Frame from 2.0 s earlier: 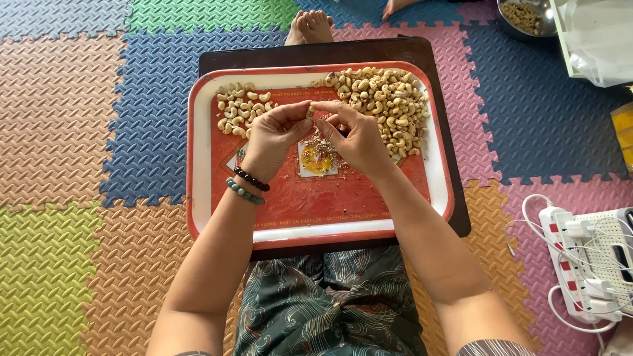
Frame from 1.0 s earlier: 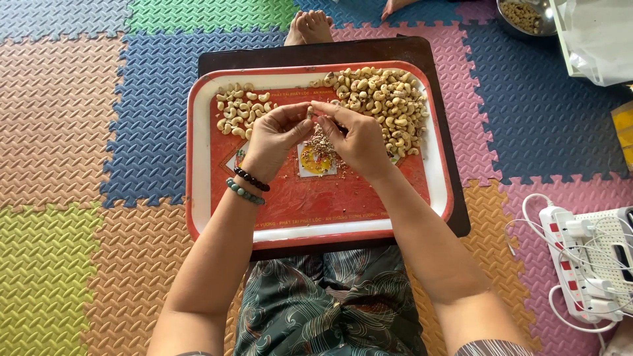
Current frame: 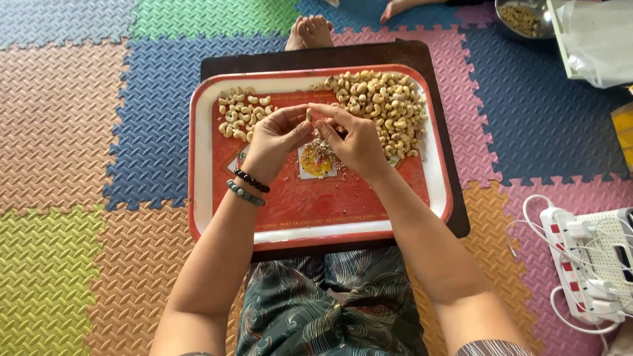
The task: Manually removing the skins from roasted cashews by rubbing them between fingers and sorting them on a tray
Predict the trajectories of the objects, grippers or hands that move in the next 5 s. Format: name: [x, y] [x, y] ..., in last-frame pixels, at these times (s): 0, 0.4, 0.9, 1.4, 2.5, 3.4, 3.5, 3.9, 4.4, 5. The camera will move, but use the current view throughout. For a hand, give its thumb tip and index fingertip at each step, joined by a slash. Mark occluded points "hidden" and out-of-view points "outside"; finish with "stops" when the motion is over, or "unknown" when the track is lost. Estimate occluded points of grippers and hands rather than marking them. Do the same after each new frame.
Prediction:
whole pale cashew: [309, 115] [311, 121] [307, 117] [287, 102] [277, 111] [277, 111] [277, 111] hidden hidden hidden
small black-handled knife: [338, 130] [339, 130] [340, 130] [359, 115] [343, 113] [341, 119] [341, 120] [337, 126] [334, 131] [334, 132]
small cashew fragment: hidden hidden hidden hidden hidden [321, 123] [320, 124] [308, 119] [311, 123] [311, 124]
left hand: [309, 122]/[307, 108] [310, 126]/[308, 118] [308, 124]/[304, 109] [287, 106]/[284, 93] [311, 128]/[315, 114] [320, 130]/[319, 121] [316, 129]/[315, 122] [305, 120]/[303, 113] [308, 126]/[300, 104] [306, 127]/[297, 100]
right hand: [316, 123]/[309, 107] [320, 122]/[310, 114] [319, 123]/[312, 109] [344, 103]/[337, 93] [335, 120]/[333, 88] [324, 127]/[328, 83] [322, 127]/[329, 84] [317, 123]/[309, 109] [316, 129]/[309, 118] [315, 126]/[309, 120]

